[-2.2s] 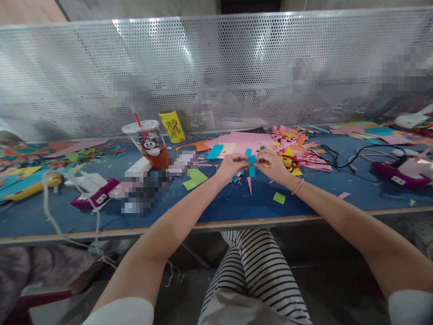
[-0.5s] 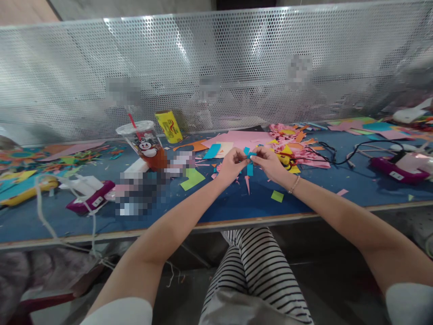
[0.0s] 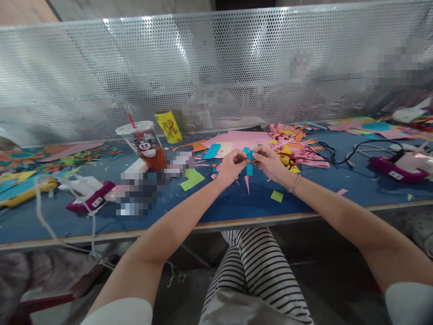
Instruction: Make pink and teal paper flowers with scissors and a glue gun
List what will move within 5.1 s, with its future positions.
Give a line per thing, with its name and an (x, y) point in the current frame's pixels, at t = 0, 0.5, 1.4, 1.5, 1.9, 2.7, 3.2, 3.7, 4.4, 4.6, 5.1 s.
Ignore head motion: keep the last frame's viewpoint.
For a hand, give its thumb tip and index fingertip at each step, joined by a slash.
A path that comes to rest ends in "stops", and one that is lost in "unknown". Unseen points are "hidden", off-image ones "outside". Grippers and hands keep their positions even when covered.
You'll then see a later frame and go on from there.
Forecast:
teal paper petal strip: (250, 154) (243, 152) (243, 156) (242, 156) (239, 150) (239, 148) (235, 146) (250, 146) (248, 148) (249, 149) (240, 159)
yellow glue gun: (279, 150) (267, 156) (267, 141) (266, 141) (290, 135) (347, 148) stops
pink and teal paper flower: (231, 172) (231, 172) (231, 172) (231, 172) (231, 172) (231, 172) (231, 172) (226, 172) (224, 156) (224, 150) (225, 146)
left hand: (253, 161)/(246, 159) (242, 156)/(238, 158) (242, 159)/(239, 161) (241, 158)/(238, 160) (239, 154)/(236, 156) (238, 153)/(236, 153) (235, 151)/(235, 152) (229, 171)/(229, 163) (224, 154)/(220, 143) (224, 149)/(217, 140) (224, 143)/(220, 146)
right hand: (252, 154)/(255, 155) (266, 162)/(274, 159) (269, 151)/(273, 145) (270, 151)/(273, 145) (289, 143)/(295, 139) (288, 140)/(284, 141) (236, 149)/(241, 150) (250, 148)/(254, 147) (250, 149)/(256, 148) (251, 149)/(256, 148) (240, 155)/(245, 154)

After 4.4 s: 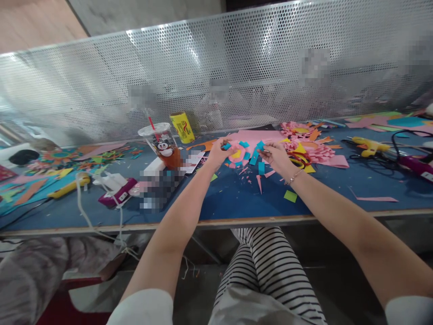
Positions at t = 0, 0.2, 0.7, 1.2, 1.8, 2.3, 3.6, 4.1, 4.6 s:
teal paper petal strip: (260, 146) (261, 147) (253, 157) hidden hidden hidden hidden hidden hidden
pink and teal paper flower: (236, 154) (236, 149) stops
left hand: (237, 153)/(232, 142) (236, 147)/(229, 139) (237, 142)/(232, 145) stops
right hand: (263, 148)/(268, 146) (264, 148)/(269, 146) (252, 153)/(258, 152) stops

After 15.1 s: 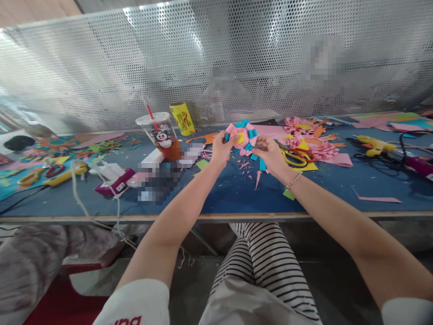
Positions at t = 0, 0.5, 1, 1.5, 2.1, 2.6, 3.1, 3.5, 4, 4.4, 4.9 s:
left hand: (237, 136)/(232, 140) (241, 137)/(234, 141) (242, 138)/(237, 137) (250, 146)/(244, 143) (246, 142)/(240, 140) (245, 142)/(239, 140) unknown
right hand: (251, 150)/(256, 142) (251, 149)/(257, 141) (253, 146)/(258, 139) (261, 147)/(254, 145) (258, 151)/(247, 147) (258, 150)/(248, 147) (256, 152)/(246, 151) (258, 145)/(255, 143) (257, 145)/(257, 138) stops

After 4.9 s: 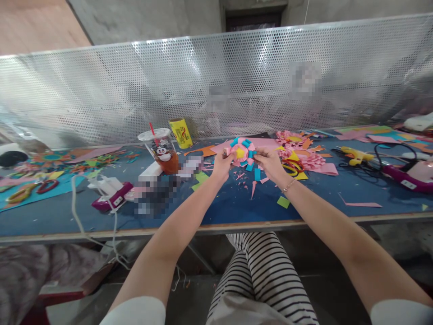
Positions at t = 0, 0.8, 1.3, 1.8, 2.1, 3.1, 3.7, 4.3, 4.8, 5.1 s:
left hand: (237, 154)/(232, 153) (241, 155)/(234, 147) (240, 155)/(236, 147) (234, 152)/(229, 146) (226, 151)/(222, 150) (245, 158)/(240, 157) (237, 158)/(236, 152) (241, 160)/(238, 154) unknown
right hand: (253, 157)/(253, 151) (250, 157)/(249, 153) (252, 158)/(251, 155) (253, 158)/(256, 157) (255, 157)/(258, 155) (253, 157)/(257, 155) (252, 157)/(254, 154) (252, 156)/(254, 155) (250, 161)/(252, 154) (247, 165)/(248, 155)

